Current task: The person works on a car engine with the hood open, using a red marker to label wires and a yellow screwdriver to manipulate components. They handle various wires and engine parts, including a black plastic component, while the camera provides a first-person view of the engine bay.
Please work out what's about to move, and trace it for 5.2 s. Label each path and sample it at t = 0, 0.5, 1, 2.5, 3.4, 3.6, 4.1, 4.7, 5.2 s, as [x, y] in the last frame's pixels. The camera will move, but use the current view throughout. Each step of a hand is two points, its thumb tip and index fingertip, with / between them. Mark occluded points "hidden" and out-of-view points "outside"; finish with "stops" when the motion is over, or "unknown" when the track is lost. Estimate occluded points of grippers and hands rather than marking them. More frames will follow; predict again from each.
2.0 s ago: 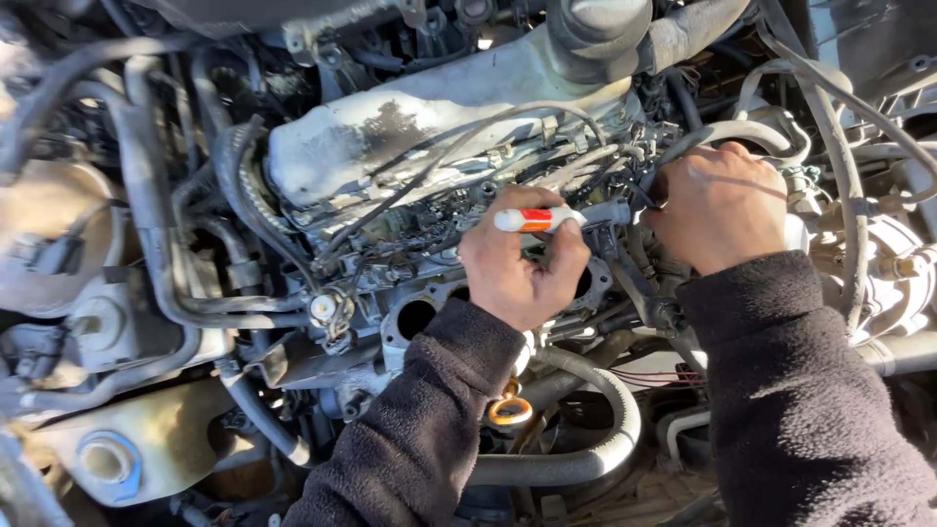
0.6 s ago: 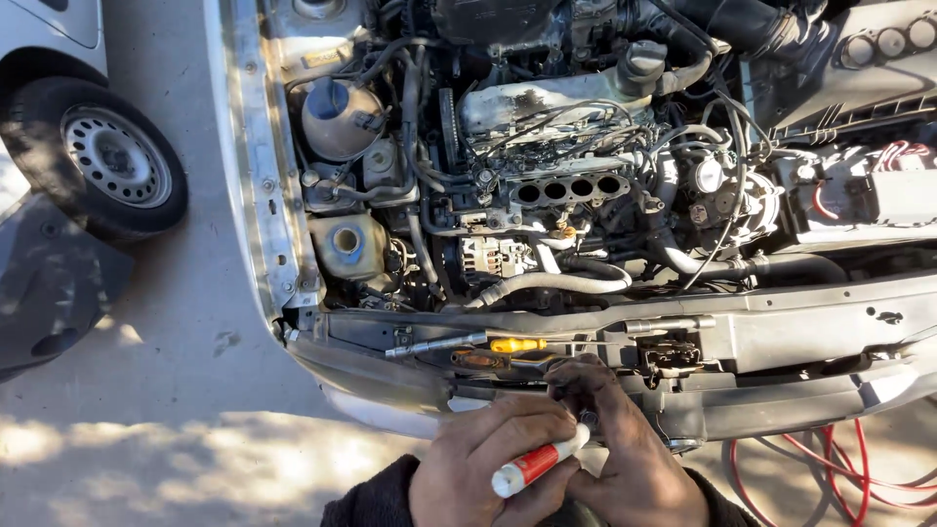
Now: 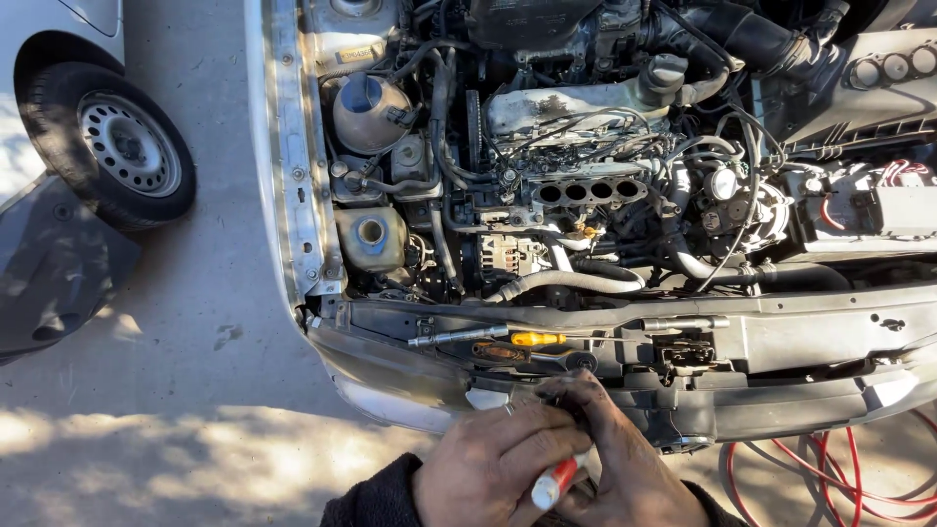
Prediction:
red and white marker: [558, 477] [491, 387] [427, 318] [382, 306] [365, 286] hidden hidden hidden hidden
left hand: [562, 480]/[581, 444] [500, 402]/[492, 395] [422, 326]/[421, 311] [385, 321]/[382, 291] [521, 180]/[513, 165] [515, 180]/[516, 166] [520, 180]/[517, 177] [516, 151]/[521, 141] [532, 129]/[527, 135]
right hand: [556, 484]/[557, 386] [528, 479]/[541, 388] [578, 481]/[582, 436] [580, 457]/[583, 423] [591, 261]/[607, 261] stops

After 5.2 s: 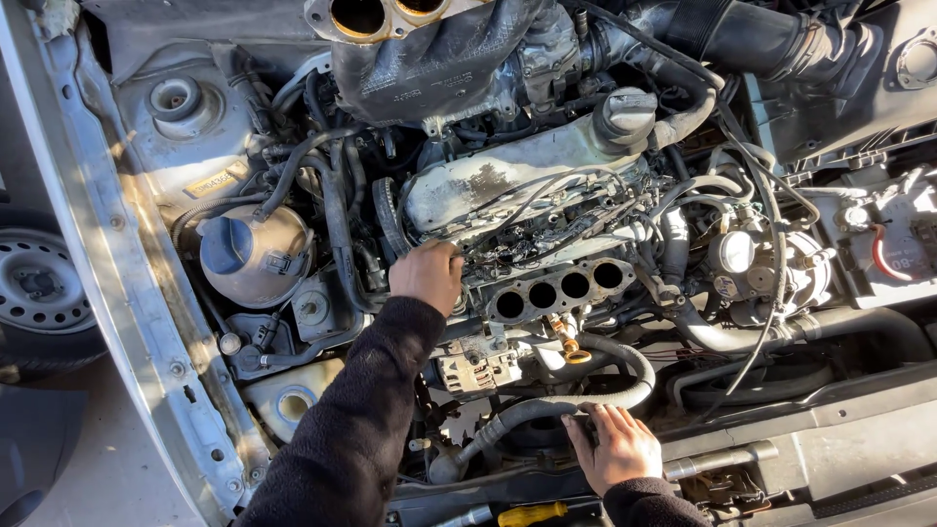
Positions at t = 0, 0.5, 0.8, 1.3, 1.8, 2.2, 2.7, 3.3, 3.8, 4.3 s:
left hand: [453, 257]/[450, 264] [443, 273]/[443, 273] [462, 296]/[456, 286] [456, 254]/[452, 250] [450, 253]/[438, 252] [461, 253]/[433, 258] [455, 255]/[428, 265] [443, 260]/[429, 261] [453, 256]/[443, 258] [449, 263]/[441, 262]

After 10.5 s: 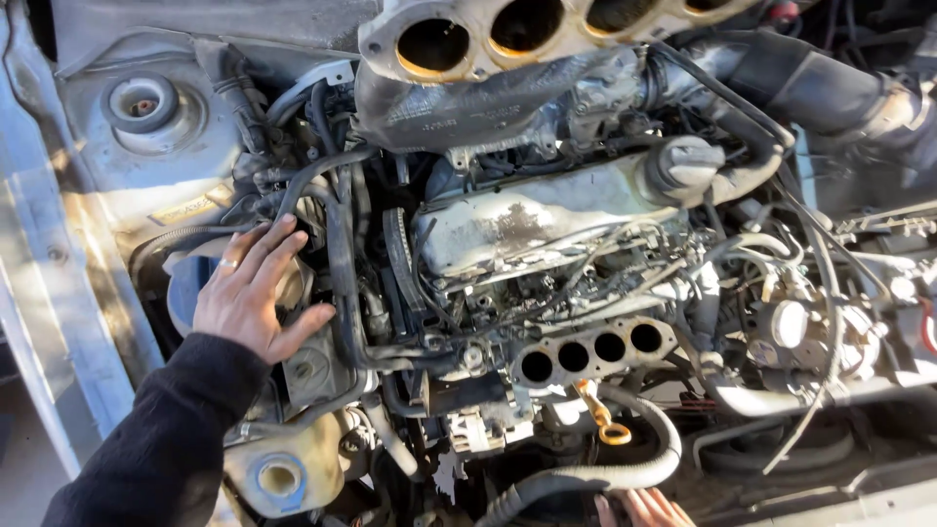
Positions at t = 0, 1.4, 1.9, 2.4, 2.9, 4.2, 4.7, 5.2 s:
left hand: [328, 309]/[299, 235] [605, 474]/[596, 441] [532, 379]/[502, 366] [520, 364]/[489, 346] [523, 364]/[497, 345] [522, 363]/[497, 346] [516, 367]/[494, 347] [517, 357]/[493, 342]
right hand: [607, 499]/[614, 491] [605, 513]/[620, 501] outside [736, 361]/[737, 339] [685, 292]/[679, 283] [681, 325]/[690, 293] [673, 356]/[692, 299] [669, 359]/[696, 308]

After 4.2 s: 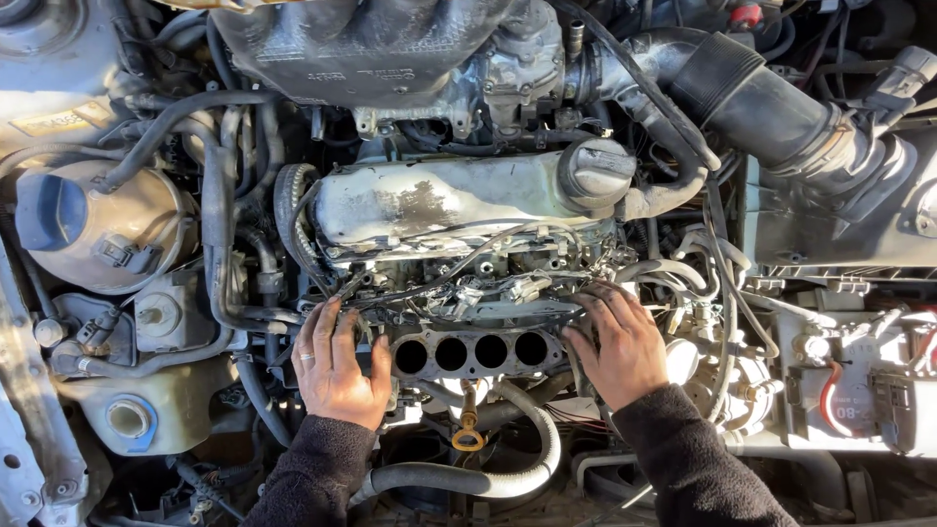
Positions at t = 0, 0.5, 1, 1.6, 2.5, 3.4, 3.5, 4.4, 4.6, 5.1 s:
right hand: [562, 327]/[575, 296] [539, 354]/[571, 302] [530, 355]/[568, 310] [538, 348]/[567, 316] [552, 300]/[571, 294] [551, 287]/[561, 257] [555, 285]/[562, 256] [572, 270]/[580, 250] stops

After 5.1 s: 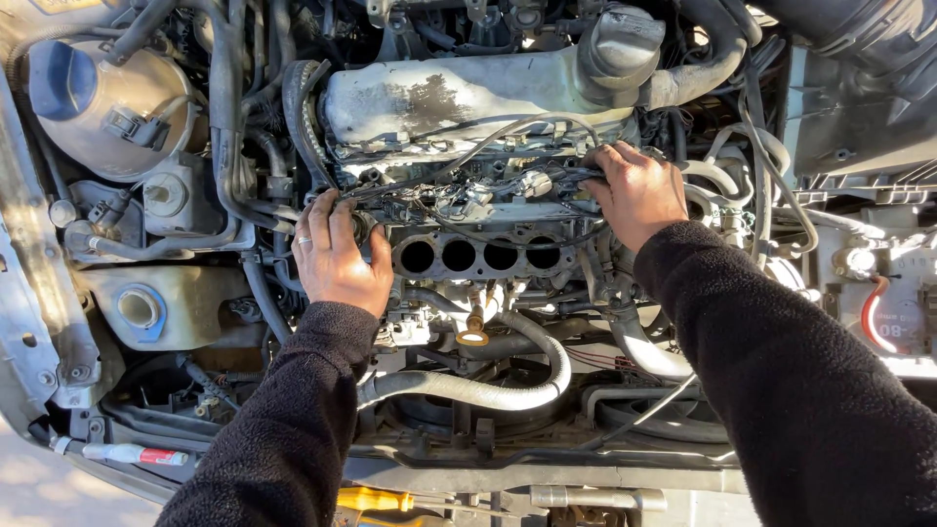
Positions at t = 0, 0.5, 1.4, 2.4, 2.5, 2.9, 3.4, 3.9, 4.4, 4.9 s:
left hand: [378, 229]/[354, 202] [375, 227]/[352, 202] [376, 236]/[359, 213] [382, 226]/[353, 197] [380, 226]/[351, 195] [372, 215]/[343, 186] [371, 213]/[342, 178] [376, 282]/[363, 264] [364, 478]/[371, 462] unknown
right hand: [584, 185]/[592, 161] [587, 182]/[593, 163] [581, 183]/[582, 162] [583, 186]/[581, 158] [584, 187]/[583, 158] [577, 183]/[581, 152] [581, 176]/[575, 152] [573, 171]/[568, 151] [574, 168]/[576, 152] [567, 161]/[574, 145]

